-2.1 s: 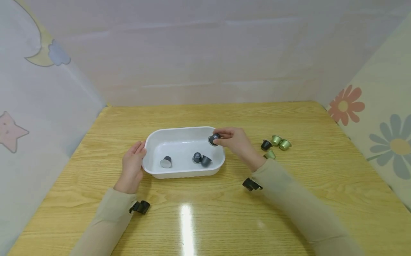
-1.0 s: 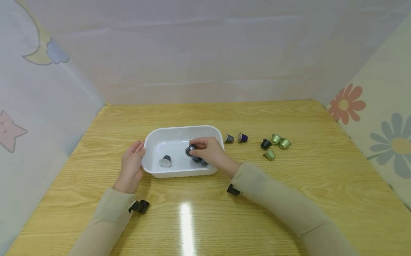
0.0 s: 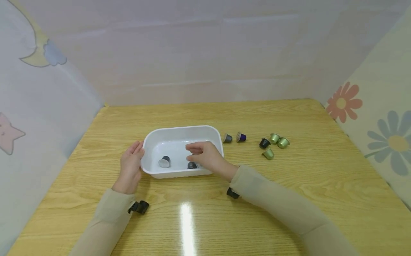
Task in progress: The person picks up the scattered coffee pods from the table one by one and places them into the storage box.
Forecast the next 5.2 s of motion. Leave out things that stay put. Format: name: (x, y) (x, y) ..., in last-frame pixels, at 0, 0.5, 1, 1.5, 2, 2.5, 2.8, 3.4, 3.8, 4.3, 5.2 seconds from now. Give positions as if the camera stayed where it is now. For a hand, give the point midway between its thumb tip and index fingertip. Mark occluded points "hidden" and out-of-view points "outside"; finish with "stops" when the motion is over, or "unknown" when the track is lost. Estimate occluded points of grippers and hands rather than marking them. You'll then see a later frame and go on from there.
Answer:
right hand: (190, 153) (210, 147) (226, 142) (244, 139) (260, 139) (267, 143) (268, 144) (269, 149) (267, 154) (267, 158) (265, 149)

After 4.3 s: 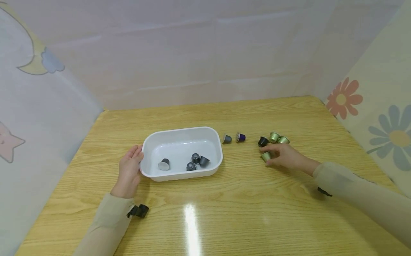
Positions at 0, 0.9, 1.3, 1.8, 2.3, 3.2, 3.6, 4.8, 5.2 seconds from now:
green coffee pod: (266, 156) (263, 148) (258, 142) (250, 138) (241, 136) (227, 133) (220, 132) (207, 134) (205, 143)
right hand: (267, 158) (265, 149) (260, 143) (251, 138) (242, 136) (228, 133) (221, 133) (207, 135) (205, 136)

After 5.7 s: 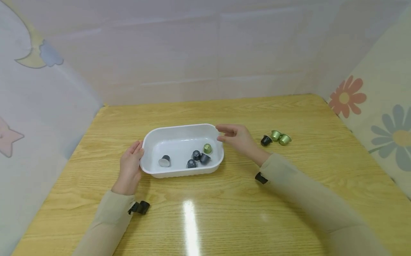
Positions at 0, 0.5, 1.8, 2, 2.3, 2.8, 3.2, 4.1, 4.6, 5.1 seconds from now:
right hand: (221, 133) (241, 133) (279, 133) (282, 132) (287, 132) (290, 136) (290, 136) (285, 139) (287, 139) (289, 136)

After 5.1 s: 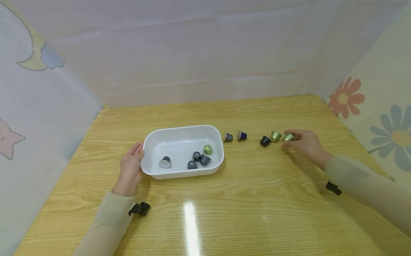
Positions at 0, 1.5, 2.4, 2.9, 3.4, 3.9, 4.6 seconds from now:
green coffee pod: (289, 137) (260, 129) (242, 128) (232, 130) (224, 131) (215, 135) (204, 137)
right hand: (289, 137) (260, 128) (242, 129) (232, 130) (224, 131) (215, 135) (203, 137)

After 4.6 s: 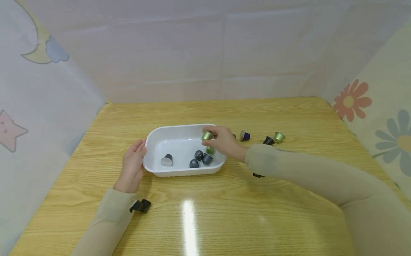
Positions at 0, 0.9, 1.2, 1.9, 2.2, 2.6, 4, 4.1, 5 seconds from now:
green coffee pod: (207, 136) (196, 141) (193, 143) (174, 157) stops
right hand: (207, 136) (194, 143) (192, 142) (206, 140) (213, 139) (226, 131) (247, 132) (247, 132) (244, 133)

